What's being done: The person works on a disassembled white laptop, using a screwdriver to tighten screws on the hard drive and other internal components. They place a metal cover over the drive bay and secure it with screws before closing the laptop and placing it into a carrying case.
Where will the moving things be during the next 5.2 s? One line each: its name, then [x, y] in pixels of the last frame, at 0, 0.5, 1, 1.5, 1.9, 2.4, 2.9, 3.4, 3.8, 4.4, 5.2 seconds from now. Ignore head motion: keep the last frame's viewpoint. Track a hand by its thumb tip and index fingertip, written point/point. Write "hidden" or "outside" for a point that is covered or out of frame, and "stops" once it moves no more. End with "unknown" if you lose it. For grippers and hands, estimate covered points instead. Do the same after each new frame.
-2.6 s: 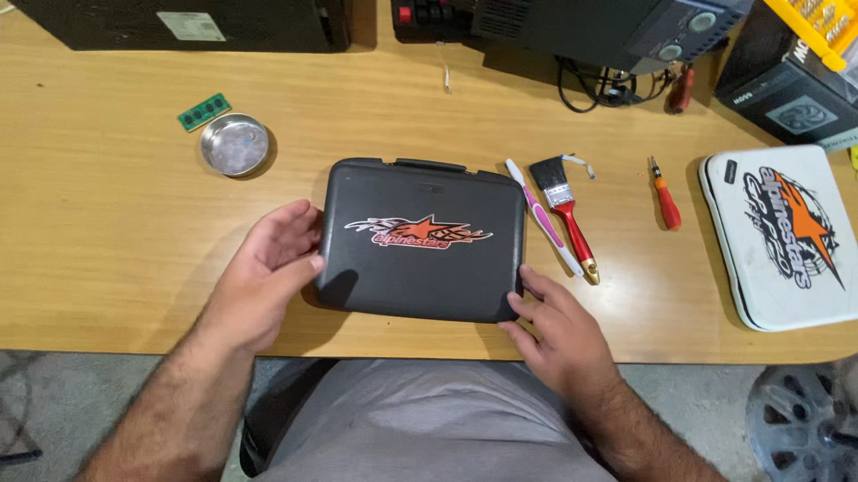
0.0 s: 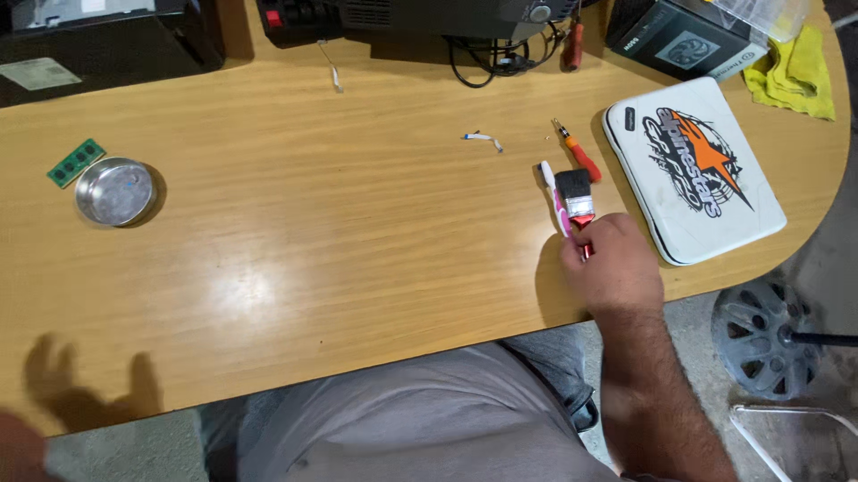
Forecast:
white laptop with orange star sticker: [693, 167] [693, 167] [693, 167] [693, 167] [690, 168] [691, 174] [780, 182] [370, 279] [350, 302] [358, 303] [362, 292]
left hand: [32, 309]/[8, 258] [336, 240]/[338, 225] [336, 229]/[337, 222] [344, 230]/[345, 223] [344, 230]/[344, 223] [347, 237]/[348, 226] [342, 245]/[343, 223] [272, 328]/[255, 216] [284, 381]/[239, 283] [277, 401]/[277, 319] [188, 325]/[256, 267]
right hand: [568, 242]/[581, 243] [512, 163]/[518, 144] [527, 101]/[528, 87] [662, 260]/[706, 184] [678, 270]/[700, 223] [728, 225]/[756, 223] outside [484, 218]/[493, 208] [428, 280]/[436, 218] [477, 369]/[448, 271] [480, 347]/[468, 237]

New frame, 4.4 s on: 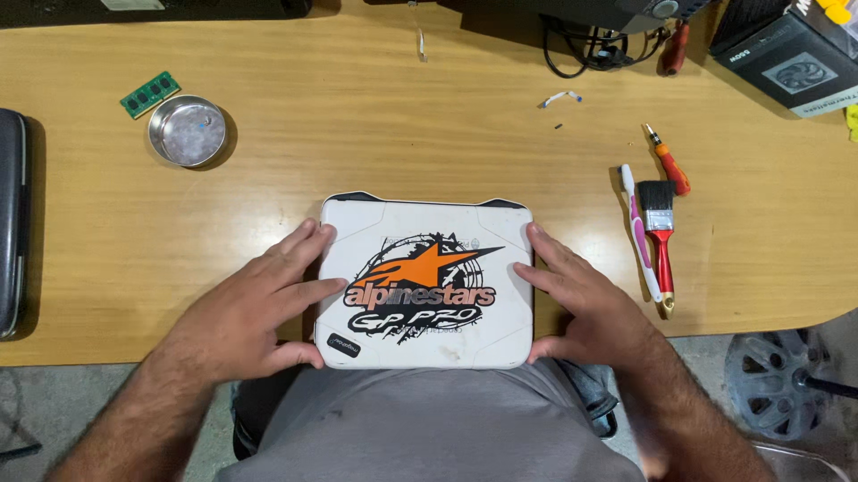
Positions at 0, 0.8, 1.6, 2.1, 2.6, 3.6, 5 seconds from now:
white laptop with orange star sticker: [425, 283] [439, 274] [425, 210] [420, 202] [430, 208] [426, 264] [345, 310]
left hand: [329, 365]/[341, 284] [285, 284]/[336, 230] [304, 99]/[316, 136] [306, 98]/[308, 135] [300, 101]/[292, 138] [323, 232]/[333, 215] [294, 310]/[322, 309]
right hand: [527, 367]/[517, 265] [534, 346]/[540, 233] [527, 353]/[525, 237] [554, 350]/[531, 234] [552, 359]/[537, 231] [666, 142]/[656, 133] [273, 133]/[276, 135]

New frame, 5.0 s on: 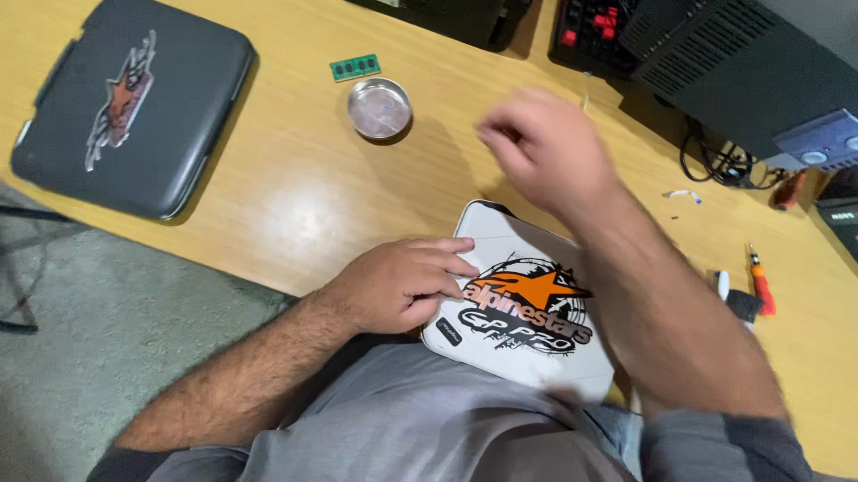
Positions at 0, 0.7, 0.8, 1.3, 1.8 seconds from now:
white laptop with orange star sticker: [523, 303] [529, 301] [512, 302] [229, 146] [101, 92]
left hand: [432, 288]/[460, 296] [468, 320]/[453, 231] [450, 326]/[454, 264] [187, 266]/[164, 185] [78, 170]/[57, 148]
right hand: [486, 137]/[485, 139] [570, 405]/[595, 355] [577, 394]/[585, 350] [555, 401]/[560, 363] [557, 403]/[558, 378]

